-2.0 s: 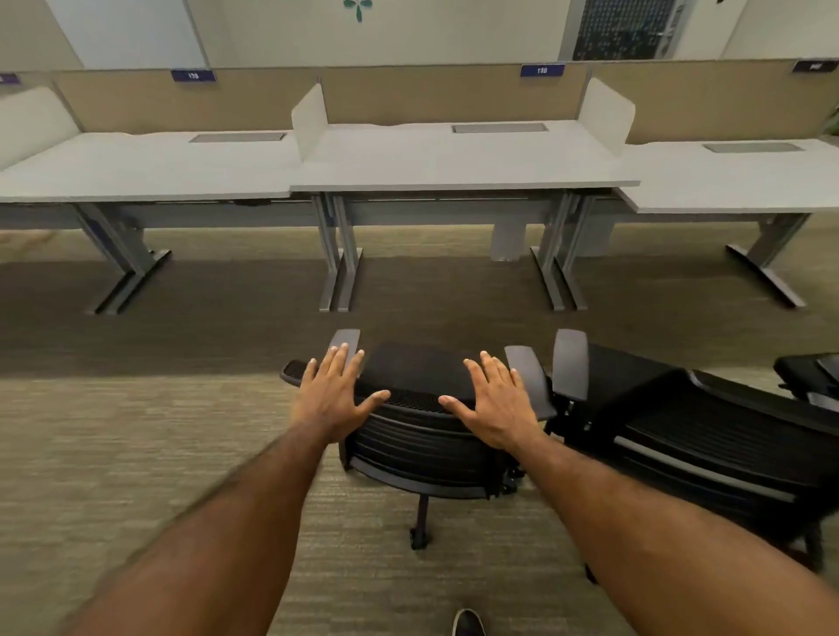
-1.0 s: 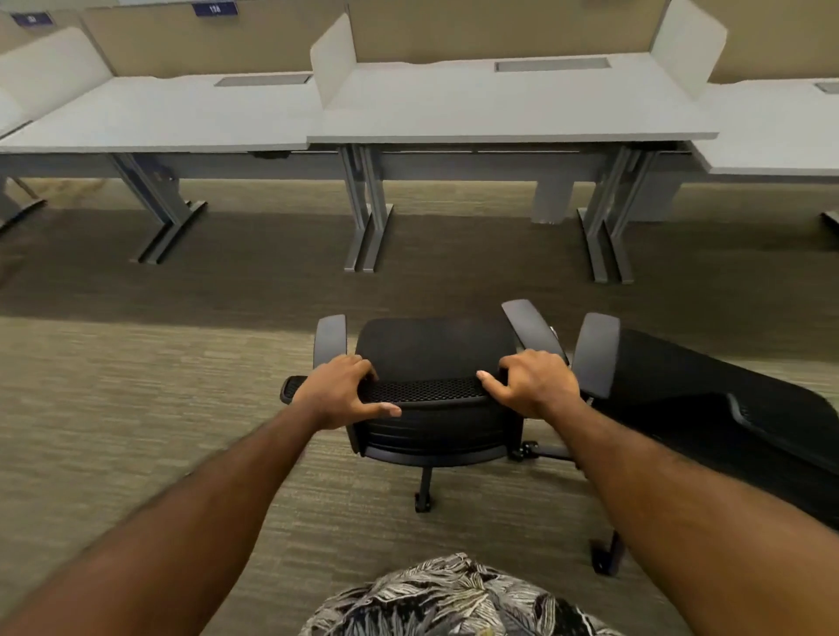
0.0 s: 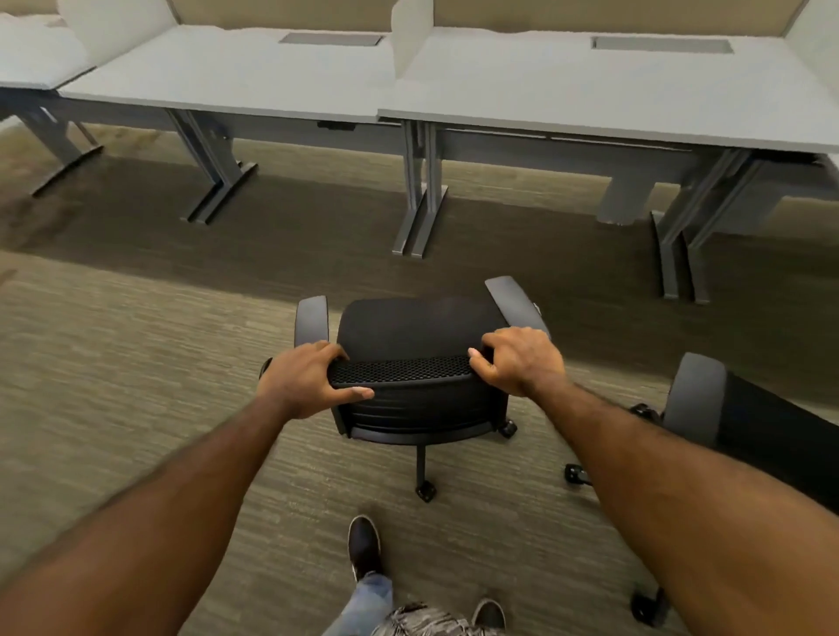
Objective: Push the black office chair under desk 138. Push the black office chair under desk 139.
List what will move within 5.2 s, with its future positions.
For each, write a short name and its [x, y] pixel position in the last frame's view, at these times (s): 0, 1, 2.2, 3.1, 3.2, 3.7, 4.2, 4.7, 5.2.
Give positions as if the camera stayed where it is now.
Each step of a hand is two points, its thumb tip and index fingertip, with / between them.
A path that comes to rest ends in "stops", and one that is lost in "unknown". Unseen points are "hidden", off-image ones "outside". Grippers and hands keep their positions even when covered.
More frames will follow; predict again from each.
black office chair: [419, 387] [240, 251] [165, 125] [169, 103] [168, 101] [159, 99] [347, 199] stops
left hand: [370, 387]/[343, 362] [205, 231]/[208, 236] [128, 107]/[145, 117] [134, 74]/[149, 89] [135, 72]/[148, 87] [129, 61]/[149, 81] [146, 57]/[182, 65] [175, 65]/[222, 57] [158, 110]/[215, 85]
right hand: [464, 348]/[490, 358] [277, 219]/[306, 233] [177, 106]/[203, 123] [175, 80]/[200, 99] [176, 78]/[200, 96] [173, 72]/[201, 89] [182, 65]/[214, 65] [181, 76]/[222, 79] [160, 144]/[184, 139]

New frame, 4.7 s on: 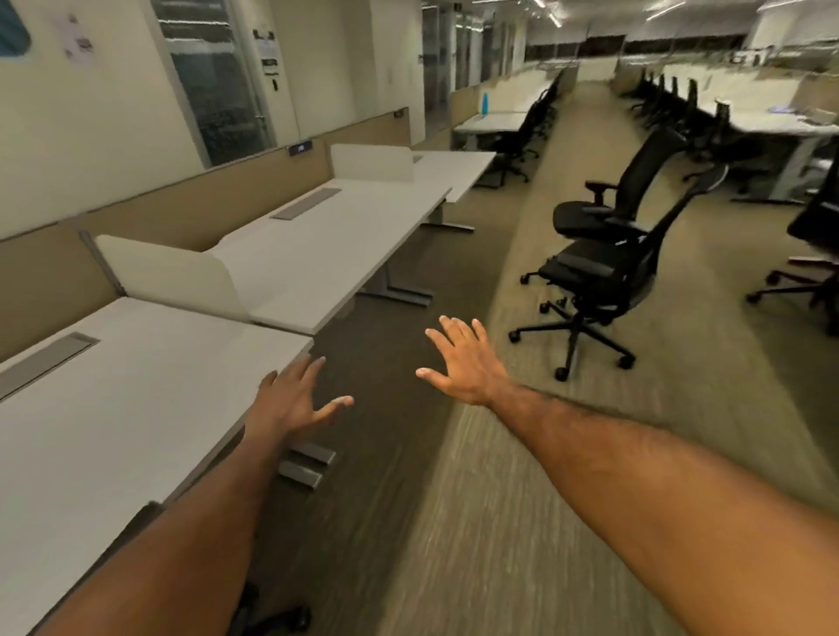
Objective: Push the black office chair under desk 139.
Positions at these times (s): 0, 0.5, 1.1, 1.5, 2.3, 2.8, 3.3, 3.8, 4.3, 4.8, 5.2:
black office chair: [606, 273] [606, 273] [606, 273] [606, 273] [606, 273] [606, 273] [606, 273] [616, 273] [625, 266] [630, 258] [624, 256]
left hand: [351, 395]/[324, 357] [607, 298]/[566, 262] [740, 204]/[718, 175] [781, 164]/[757, 143] [781, 148]/[757, 132] [734, 158]/[710, 149] [702, 173]/[675, 169] [704, 176]/[675, 182] [729, 176]/[701, 194] [720, 175]/[698, 193] [703, 178]/[685, 193]
right hand: [417, 367]/[431, 328] [654, 294]/[665, 261] [802, 208]/[819, 179] outside [828, 133]/[832, 117] [762, 131]/[760, 119] [710, 165]/[698, 160] [708, 172]/[702, 185] [702, 171]/[708, 178] [696, 166]/[691, 177] [678, 168]/[671, 179]

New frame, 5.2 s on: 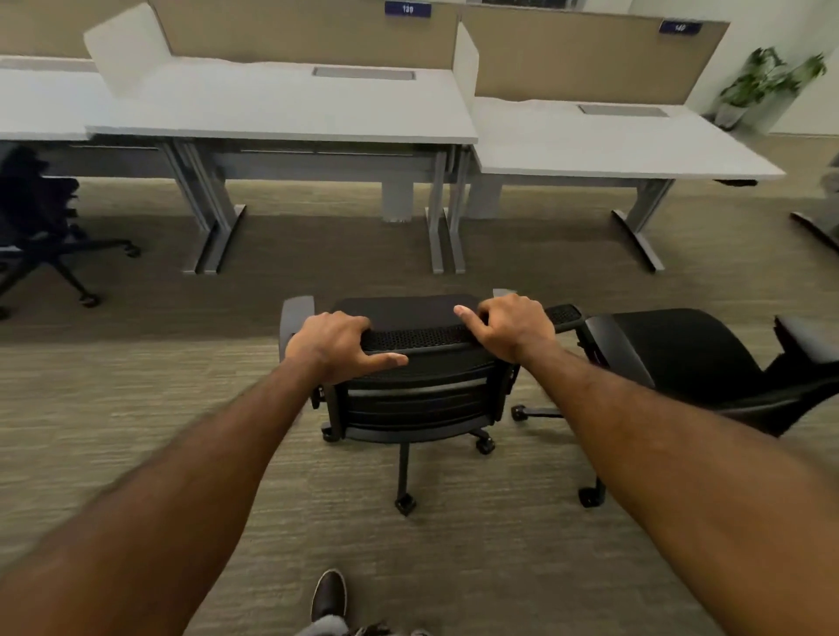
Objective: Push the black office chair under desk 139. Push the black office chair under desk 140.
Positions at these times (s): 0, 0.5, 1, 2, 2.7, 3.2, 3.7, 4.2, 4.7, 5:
black office chair: [413, 383] [366, 333] [337, 280] [322, 214] [315, 196] [314, 190] [369, 195] stops
left hand: [406, 359]/[366, 346] [333, 263]/[316, 259] [292, 190]/[285, 193] [273, 106]/[266, 121] [256, 87]/[255, 101] [254, 80]/[261, 92] [325, 123]/[334, 106] [433, 187]/[454, 172] [567, 270]/[600, 252] [677, 296]/[721, 275]
right hand: [456, 306]/[483, 330] [372, 240]/[396, 255] [336, 169]/[369, 193] [310, 103]/[335, 124] [293, 86]/[321, 110] [304, 88]/[321, 96] [354, 123]/[378, 119] [460, 205]/[497, 216] [611, 295]/[665, 319] [725, 327]/[796, 353]

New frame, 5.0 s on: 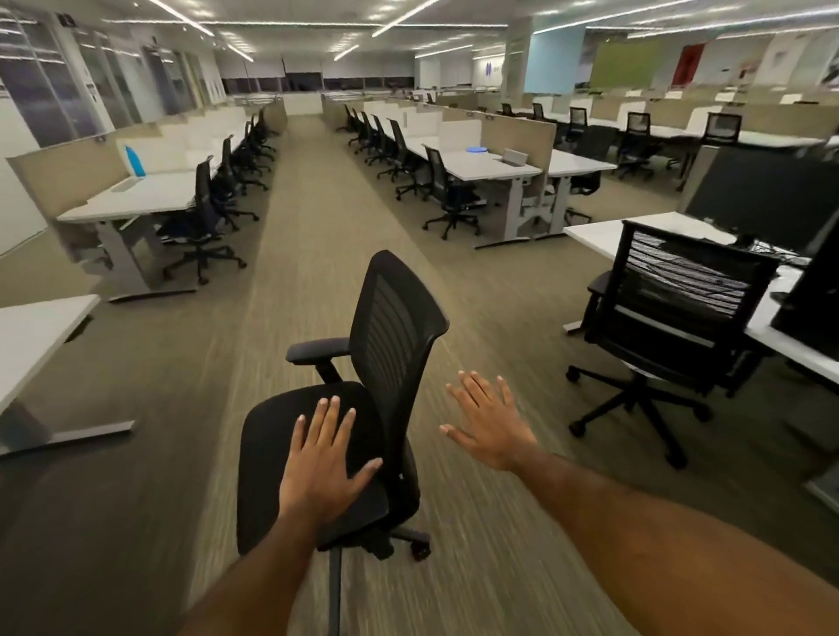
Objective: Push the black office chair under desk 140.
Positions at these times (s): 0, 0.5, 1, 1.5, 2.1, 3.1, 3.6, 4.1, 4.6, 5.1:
black office chair: [361, 420] [361, 420] [361, 420] [361, 420] [361, 428] [306, 426] [238, 421] [155, 410] [80, 405] [48, 395]
left hand: [377, 454]/[349, 405] [440, 322]/[418, 294] [446, 284]/[409, 267] [436, 286]/[395, 263] [437, 294]/[399, 308] [352, 303]/[320, 344] [244, 319]/[213, 356] [139, 314]/[98, 352] [58, 317]/[20, 350] [4, 314]/outside
right hand: [440, 424]/[449, 380] [460, 299]/[464, 274] [448, 273]/[439, 255] [395, 261]/[380, 245] [399, 275]/[391, 288] [319, 294]/[320, 307] [232, 301]/[239, 312] [131, 303]/[147, 314] [52, 305]/[71, 314] [5, 306]/[30, 314]

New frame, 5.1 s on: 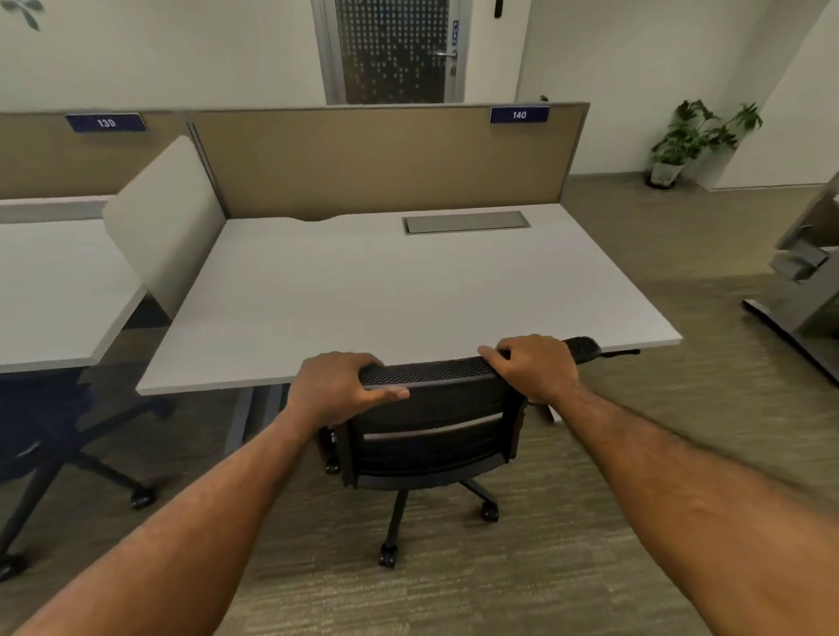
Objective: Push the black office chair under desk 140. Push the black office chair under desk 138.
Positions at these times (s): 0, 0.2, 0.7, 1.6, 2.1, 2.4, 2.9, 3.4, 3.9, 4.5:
black office chair: [426, 426] [428, 418] [429, 407] [364, 437] stops
left hand: [407, 387]/[383, 365] [402, 374]/[381, 355] [391, 377]/[357, 339] outside outside outside outside outside outside outside
right hand: [479, 347]/[498, 366] [471, 340]/[495, 363] [462, 327]/[474, 325] outside outside outside outside outside outside outside

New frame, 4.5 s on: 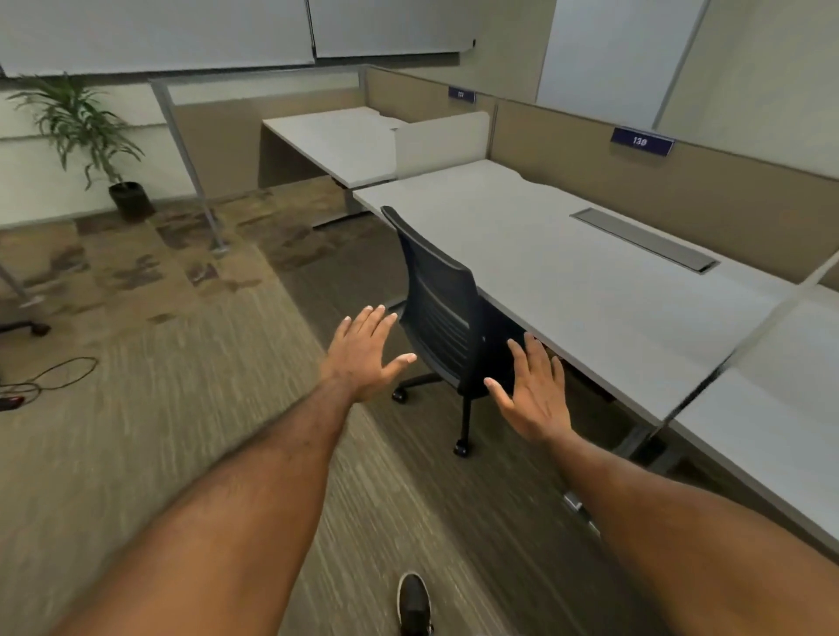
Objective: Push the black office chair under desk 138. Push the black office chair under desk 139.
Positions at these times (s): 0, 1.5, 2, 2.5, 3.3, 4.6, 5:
black office chair: [443, 315] [434, 315] [430, 297] [414, 273] [418, 246] hidden hidden
left hand: [412, 351]/[390, 312] [410, 239]/[419, 242] [415, 239]/[428, 244] [410, 230]/[434, 241] [412, 359]/[471, 373] outside outside
right hand: [488, 377]/[513, 339] [432, 238]/[456, 246] [431, 238]/[447, 264] [439, 241]/[466, 254] [393, 392]/[439, 451] unknown

